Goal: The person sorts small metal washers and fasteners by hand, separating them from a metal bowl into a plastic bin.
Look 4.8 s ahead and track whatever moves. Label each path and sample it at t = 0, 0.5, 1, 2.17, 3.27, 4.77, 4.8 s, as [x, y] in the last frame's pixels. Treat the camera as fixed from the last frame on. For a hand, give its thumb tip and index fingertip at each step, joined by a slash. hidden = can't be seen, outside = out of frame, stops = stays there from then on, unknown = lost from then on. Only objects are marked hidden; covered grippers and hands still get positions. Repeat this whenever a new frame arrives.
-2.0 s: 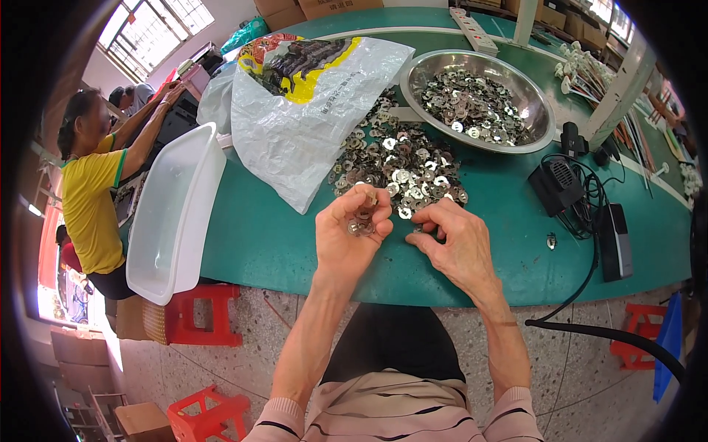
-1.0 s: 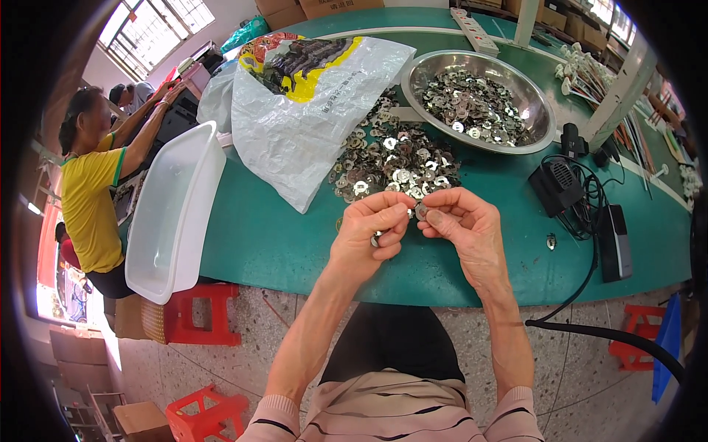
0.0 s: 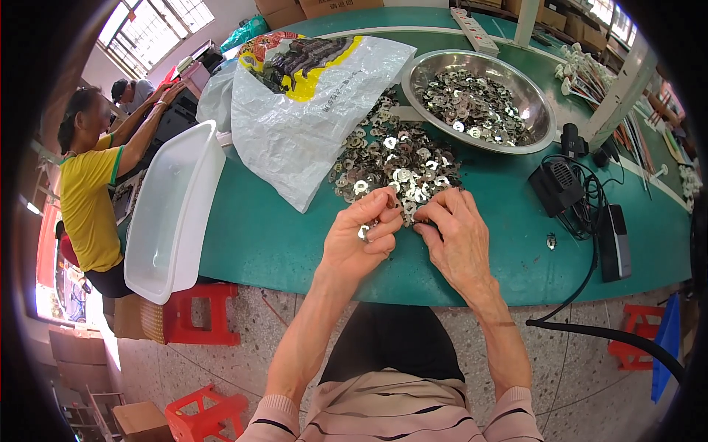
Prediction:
handful of metal washers: [365, 231] [331, 221] [313, 207] hidden [356, 218] hidden hidden
small metal washer: [392, 199] [360, 187] hidden hidden hidden hidden hidden
left hand: [378, 194]/[381, 202] [334, 187]/[341, 182] [321, 168]/[332, 164] [380, 203]/[380, 205] [388, 213]/[384, 213] [382, 205]/[392, 208] [382, 204]/[392, 207]
right hand: [426, 226]/[428, 216] [413, 232]/[414, 219] [419, 219]/[420, 218] [411, 208]/[406, 215] [405, 221]/[404, 215] [420, 214]/[411, 215] [424, 212]/[414, 215]

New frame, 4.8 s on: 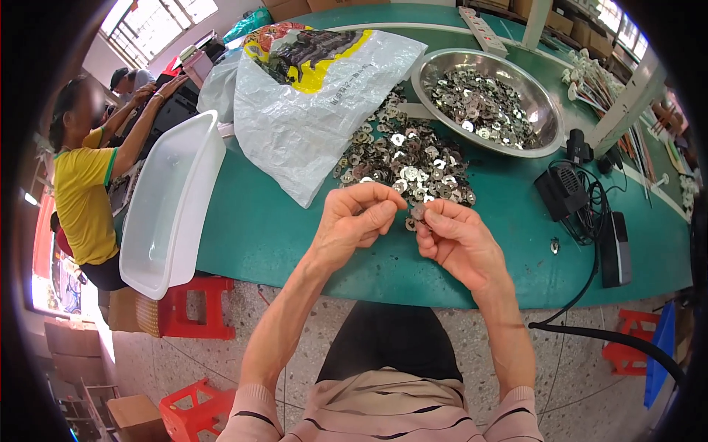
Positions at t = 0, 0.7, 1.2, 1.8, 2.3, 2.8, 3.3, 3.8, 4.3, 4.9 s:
handful of metal washers: hidden hidden [373, 222] [366, 229] [346, 210] hidden hidden hidden [360, 216] [404, 226]
small metal washer: [418, 212] [418, 217] [407, 204] [399, 205] [360, 191] hidden hidden hidden hidden hidden
small metal washer: [412, 224] [412, 224] [412, 224] [412, 224] [416, 217] [420, 209] [413, 211] [406, 208] [379, 192] hidden
left hand: [389, 202]/[399, 205] [417, 206]/[418, 203] [396, 196]/[404, 198] [388, 194]/[391, 205] [348, 175]/[358, 179] [400, 204]/[406, 205] [403, 209]/[407, 206] [393, 205]/[399, 204] [368, 187]/[376, 183] [416, 223]/[429, 215]
right hand: [432, 211]/[421, 214] [428, 214]/[420, 216] [431, 208]/[427, 201] [419, 213]/[419, 200] [410, 228]/[415, 223] [430, 208]/[429, 207] [420, 218]/[422, 212] [416, 223]/[421, 213] [428, 204]/[418, 200] [427, 184]/[398, 188]

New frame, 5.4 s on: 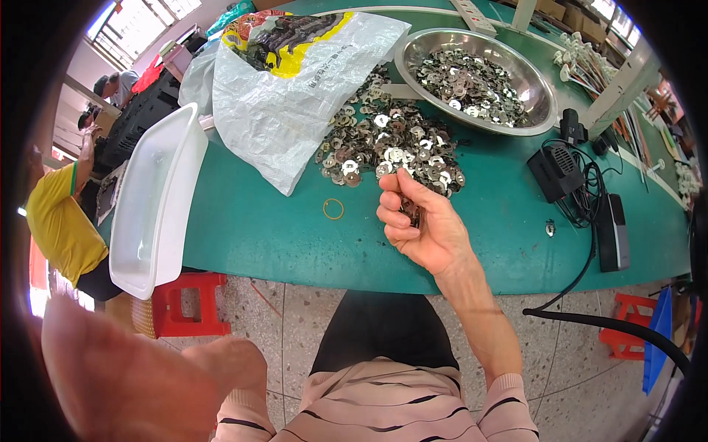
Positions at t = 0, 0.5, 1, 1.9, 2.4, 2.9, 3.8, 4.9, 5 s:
handful of metal washers: [409, 210] [417, 212] [421, 212] [424, 214] [442, 197] [432, 206] [426, 211] [442, 201] [441, 201]
small metal washer: hidden hidden hidden hidden [354, 168] [386, 167] [395, 184] [434, 186] [434, 186]
right hand: [407, 171]/[383, 183] [409, 171]/[390, 185] [414, 172]/[393, 185] [416, 171]/[394, 186] [432, 147]/[407, 159] [416, 160]/[396, 169] [406, 174]/[400, 185] [440, 156]/[423, 162] [439, 157]/[422, 162]

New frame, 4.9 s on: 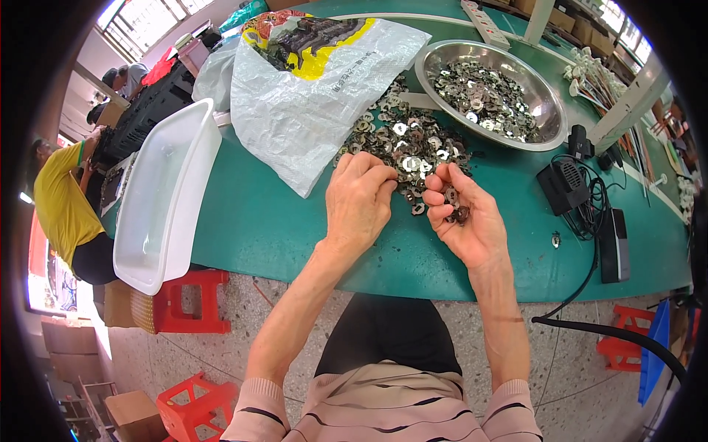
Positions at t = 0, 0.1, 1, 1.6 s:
handful of metal washers: [457, 210] [456, 210] [448, 218] [445, 220]
left hand: [389, 185]/[391, 177] [386, 181]/[387, 174] [404, 192]/[404, 186] [404, 193]/[407, 176]
right hand: [457, 166]/[441, 171] [456, 168]/[440, 171] [436, 180]/[425, 182] [430, 186]/[422, 188]

